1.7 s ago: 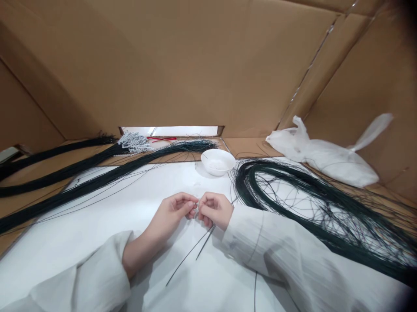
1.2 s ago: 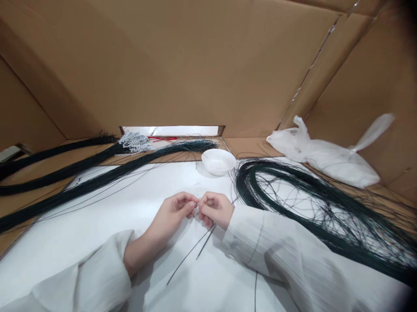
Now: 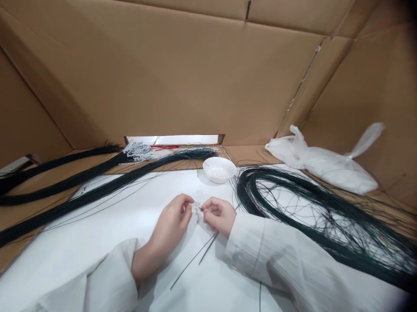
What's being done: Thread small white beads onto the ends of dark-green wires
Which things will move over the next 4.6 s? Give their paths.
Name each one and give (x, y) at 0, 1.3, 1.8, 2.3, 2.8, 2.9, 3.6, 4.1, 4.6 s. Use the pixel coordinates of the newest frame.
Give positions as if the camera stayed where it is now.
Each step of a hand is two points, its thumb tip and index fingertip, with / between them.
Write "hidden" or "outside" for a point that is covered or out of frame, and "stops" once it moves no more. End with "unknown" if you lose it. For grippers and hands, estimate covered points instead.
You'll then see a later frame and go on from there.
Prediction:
small white bead: (192, 205) (198, 211) stops
left hand: (190, 208)/(195, 206) (196, 210)/(199, 209) (198, 213)/(201, 212) (198, 212)/(201, 212) (198, 213)/(201, 214) (198, 213)/(201, 215) (198, 214)/(202, 215) stops
right hand: (203, 214)/(203, 211) (194, 216)/(202, 217) (196, 217)/(203, 217) (198, 217)/(203, 218) (198, 218)/(203, 219) (197, 219)/(203, 218) (197, 219)/(203, 219) (194, 217)/(200, 217) (195, 220)/(199, 217)

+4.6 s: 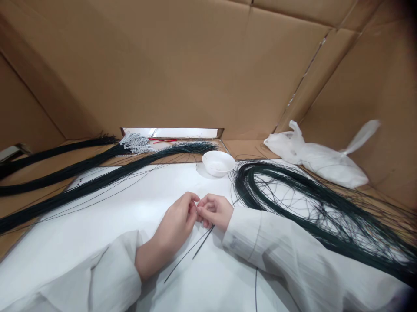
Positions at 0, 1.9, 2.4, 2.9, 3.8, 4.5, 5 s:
dark-green wire: (198, 206) (232, 214) (231, 212) (227, 211) (200, 202) (204, 196) (203, 194)
left hand: (196, 208)/(199, 205) (188, 205)/(194, 202) (189, 204)/(194, 201) (189, 202)/(193, 200) (194, 206)/(198, 206) (190, 196)/(196, 194) (194, 195)/(199, 198)

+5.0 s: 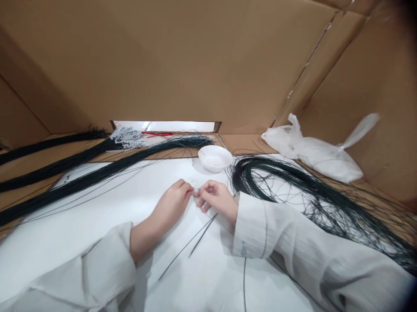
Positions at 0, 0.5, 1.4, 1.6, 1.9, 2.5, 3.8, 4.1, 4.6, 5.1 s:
left hand: (190, 191)/(194, 194) (189, 194)/(190, 194) (195, 199)/(197, 199) (194, 200)/(197, 199) (194, 199)/(197, 199) (195, 200)/(196, 199) (188, 195)/(191, 194) (193, 194)/(193, 198) (193, 197)/(194, 196) (193, 198)/(197, 197)
right hand: (199, 194)/(202, 193) (195, 194)/(199, 196) (192, 202)/(197, 203) (193, 203)/(198, 203) (194, 204)/(198, 203) (194, 203)/(199, 205) (199, 194)/(200, 195) (199, 192)/(200, 194) (196, 202)/(199, 201) (197, 203)/(200, 203)

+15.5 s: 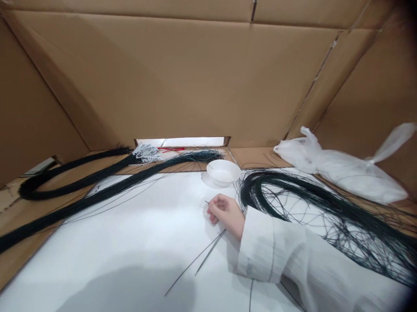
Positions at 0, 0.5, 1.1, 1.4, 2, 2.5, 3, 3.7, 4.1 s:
dark-green wire: (208, 203) (209, 203) (210, 204) (210, 206) (205, 210) stops
right hand: (210, 207)/(212, 207) (209, 207)/(212, 207) (211, 210)/(213, 208) (210, 210)/(212, 210) (205, 214)/(208, 214) stops

